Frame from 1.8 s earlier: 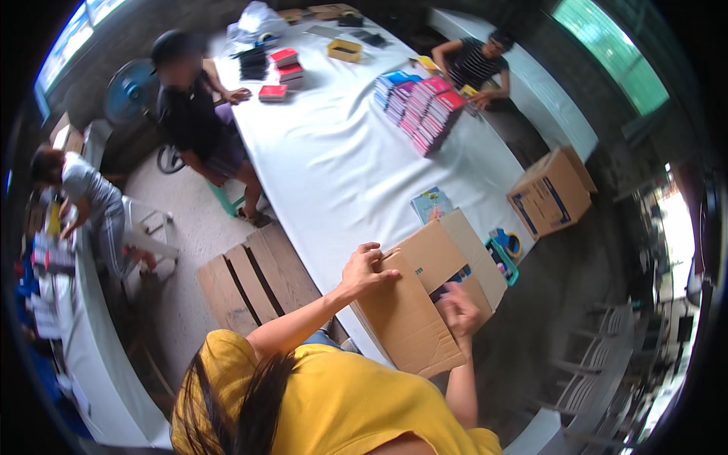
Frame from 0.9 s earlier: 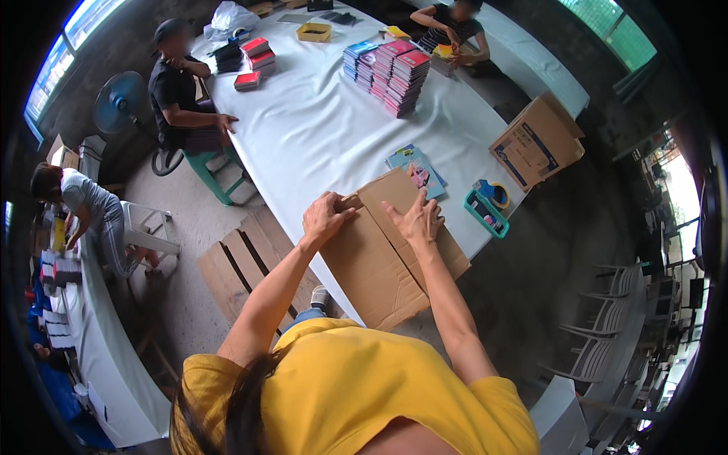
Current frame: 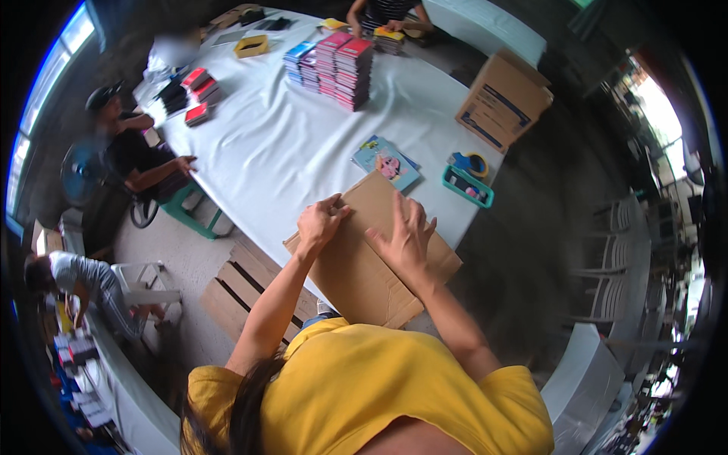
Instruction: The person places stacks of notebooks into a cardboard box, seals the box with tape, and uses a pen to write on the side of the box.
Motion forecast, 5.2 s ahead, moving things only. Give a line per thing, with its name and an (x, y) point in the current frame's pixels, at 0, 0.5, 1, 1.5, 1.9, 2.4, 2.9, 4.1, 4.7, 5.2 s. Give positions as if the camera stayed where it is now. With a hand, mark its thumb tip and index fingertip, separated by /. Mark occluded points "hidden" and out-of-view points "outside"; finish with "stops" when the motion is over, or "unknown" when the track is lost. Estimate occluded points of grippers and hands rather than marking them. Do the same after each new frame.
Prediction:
brown cardboard box: (373, 253) (375, 253) (370, 254) (366, 248) (370, 250) (367, 262) (362, 260) (362, 260) (371, 253) (355, 263)
blue tape dispenser with tape roll: (470, 165) (470, 165) (468, 161) (470, 160) (488, 150) (402, 252) (381, 265) (372, 257) (366, 250) (383, 256)
left hand: (347, 210)/(336, 196) (344, 209)/(334, 196) (336, 219)/(329, 202) (340, 217)/(333, 201) (341, 212)/(333, 199) (345, 205)/(337, 194) (350, 198)/(361, 203) (311, 166)/(313, 165) (346, 208)/(336, 206) (351, 242)/(362, 206)
right hand: (368, 235)/(402, 199) (386, 276)/(407, 236) (463, 172)/(472, 160) (469, 168)/(468, 149) (508, 141)/(506, 131) (416, 265)/(418, 218) (390, 277)/(387, 238) (361, 251)/(366, 218) (360, 248)/(363, 217) (370, 250)/(375, 229)

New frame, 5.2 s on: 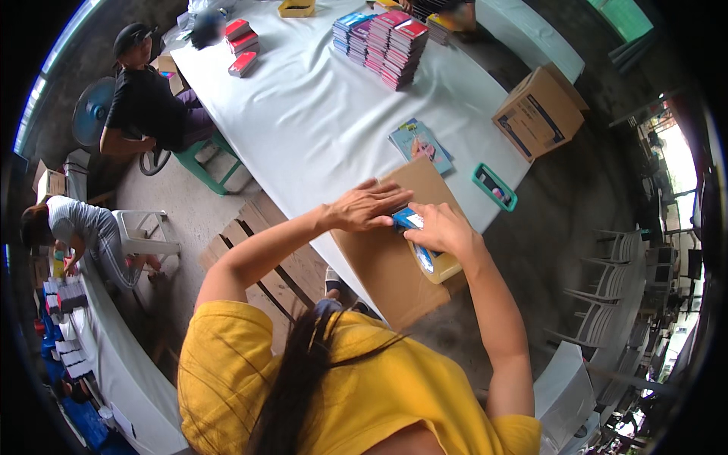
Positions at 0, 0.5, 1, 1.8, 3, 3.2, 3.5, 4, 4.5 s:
brown cardboard box: (396, 245) (399, 244) (403, 247) (414, 251) (391, 237) (389, 244) (423, 245) (417, 285) (400, 257)
blue tape dispenser with tape roll: (425, 242) (447, 328) (438, 353) (475, 352) (467, 200) stops
left hand: (393, 223)/(407, 188) (430, 319)/(455, 298) (432, 302)/(441, 288) (415, 302)/(423, 284) (382, 351)/(349, 327) (410, 332)/(372, 339) (428, 299)/(400, 320) (354, 325)/(342, 297) (364, 322)/(371, 301)
right hand: (412, 234)/(417, 214) (443, 351)/(452, 322) (424, 354)/(428, 344) (475, 354)/(484, 339) (450, 210)/(448, 199) (432, 189)/(419, 173) (399, 130)/(368, 151) (488, 236)/(458, 232) (470, 236)/(448, 231)

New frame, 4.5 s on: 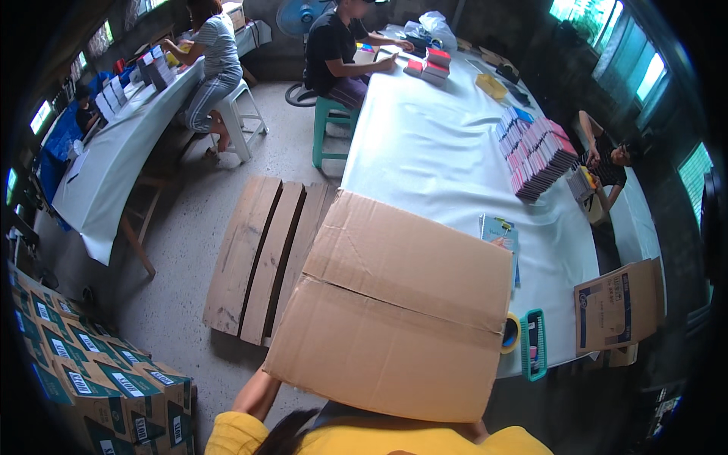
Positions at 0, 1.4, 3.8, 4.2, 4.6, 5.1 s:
brown cardboard box: (396, 305) (423, 240) (406, 265) stops
small pink stamp: hidden hidden (547, 358) (528, 345) (567, 329) (433, 401)
small grey stamp cap: hidden hidden hidden hidden (554, 341) outside
left hand: (293, 316)/(323, 316) (300, 168)/(340, 175) unknown
right hand: (482, 356)/(461, 339) (535, 208)/(502, 193) (557, 353)/(559, 348) (524, 348)/(529, 343) (568, 337)/(568, 316) (443, 384)/(441, 404)

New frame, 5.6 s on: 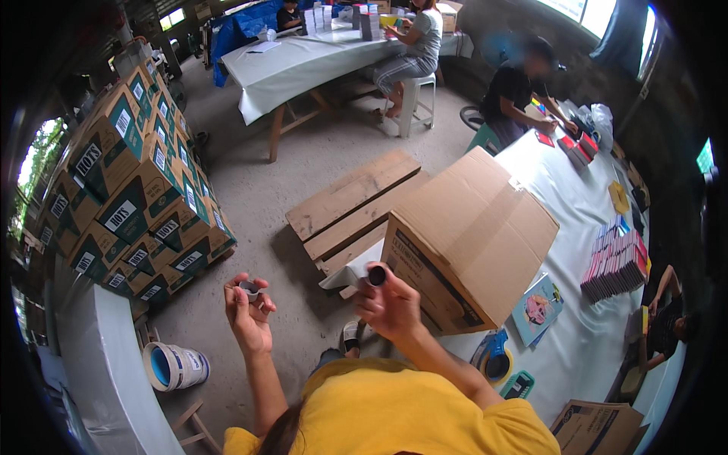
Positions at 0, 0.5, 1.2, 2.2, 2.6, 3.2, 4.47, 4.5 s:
small pink stamp: (374, 276) (414, 205) (455, 309) (443, 359) (420, 303) (407, 252) (386, 242) (388, 241)
small grey stamp cap: (249, 290) (340, 244) (442, 307) (456, 350) (425, 287) (409, 249) (388, 238) (390, 237)
blue and white pen: hidden hidden hidden (517, 393) (599, 339) (442, 174) (453, 173) (449, 174)
left hand: (234, 287)/(243, 277) (326, 242)/(336, 234) (429, 305)/(439, 296) (468, 335)/(465, 341) (452, 288)/(452, 267) (423, 259)/(418, 223) (405, 248)/(395, 211) (405, 247)/(395, 211)
right hand: (397, 270)/(382, 271) (410, 197)/(417, 191) (453, 319)/(458, 300) (508, 398)/(508, 401) (598, 321)/(597, 325) (406, 184)/(420, 188) (409, 171)/(423, 180) (409, 175)/(423, 181)

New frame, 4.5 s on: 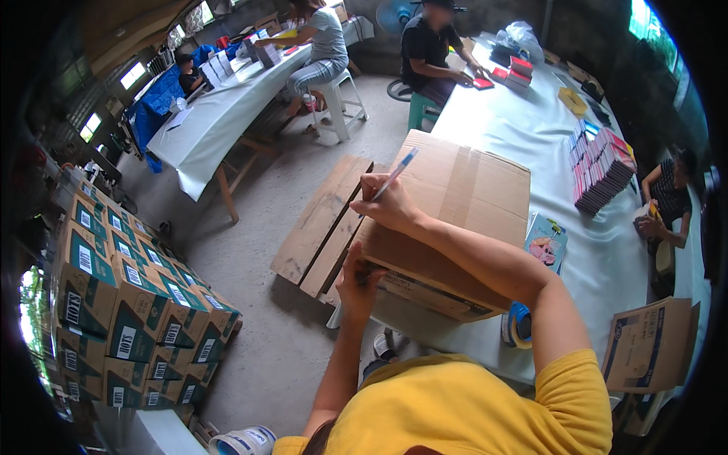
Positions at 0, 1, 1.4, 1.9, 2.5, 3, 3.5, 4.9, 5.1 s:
small pink stamp: (363, 272) (361, 276) (361, 277) (360, 277) (360, 277) (362, 277) (362, 277) (359, 278) (349, 284)
small grey stamp cap: (363, 268) (361, 274) (361, 274) (360, 275) (360, 275) (362, 275) (362, 275) (359, 276) (349, 282)
blue and white pen: (389, 181) (372, 183) (371, 184) (372, 183) (372, 180) (376, 177) (391, 185) (395, 184) (452, 158)
left hand: (382, 269)/(355, 242) (383, 268)/(351, 244) (383, 268)/(352, 244) (382, 269)/(352, 244) (384, 269)/(353, 245) (384, 268)/(353, 244) (384, 268)/(353, 244) (380, 269)/(350, 245) (374, 274)/(340, 247)
right hand: (350, 202)/(367, 201) (355, 209)/(371, 207) (355, 210)/(372, 206) (356, 207)/(372, 204) (356, 207)/(370, 206) (360, 207)/(372, 206) (372, 212)/(386, 211) (376, 206)/(392, 210) (428, 159)/(438, 175)

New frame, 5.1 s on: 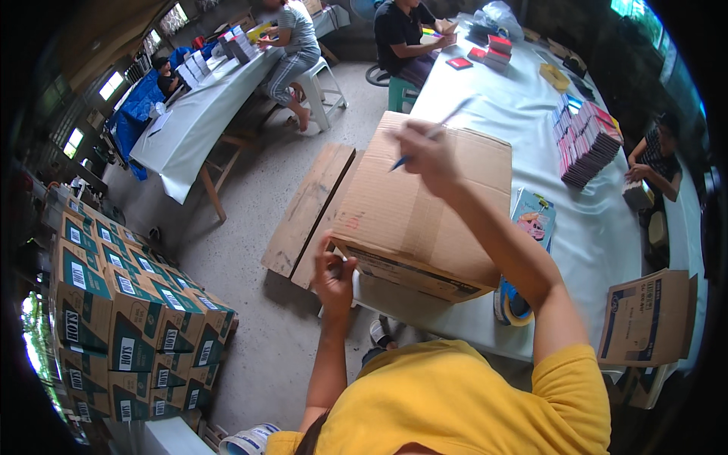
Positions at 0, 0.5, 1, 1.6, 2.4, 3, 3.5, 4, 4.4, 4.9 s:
small pink stamp: (334, 270) (548, 320) (549, 336) (552, 338) (552, 338) hidden hidden hidden hidden hidden
small grey stamp cap: (334, 267) (549, 316) (552, 329) (552, 328) (552, 328) hidden hidden hidden hidden hidden
blue and white pen: (430, 134) (564, 324) (558, 334) (589, 270) (606, 238) (581, 204) (549, 164) (474, 147) (465, 145) (564, 254)
light blue notebook with pink car: (532, 221) (532, 221) (532, 221) (555, 231) (588, 266) stops
dark blue spiral notebook with tractor: hidden hidden hidden (535, 218) (578, 230) (460, 192) (415, 196) (416, 204) (415, 204) (512, 237)
left hand: (358, 258)/(322, 232) (553, 341)/(559, 294) (531, 284)/(536, 262) (546, 236)/(537, 225) (578, 231)/(564, 196) (461, 234)/(460, 211) (373, 231)/(368, 216) (386, 249)/(384, 234) (395, 250)/(394, 236) (495, 303)/(522, 275)
right hand: (405, 137)/(417, 153) (542, 326)/(548, 303) (557, 336)/(566, 321) (581, 269)/(580, 265) (598, 250)/(592, 235) (575, 190)/(551, 179) (510, 134)/(504, 148) (445, 142)/(453, 155) (444, 142)/(453, 154) (545, 254)/(534, 251)

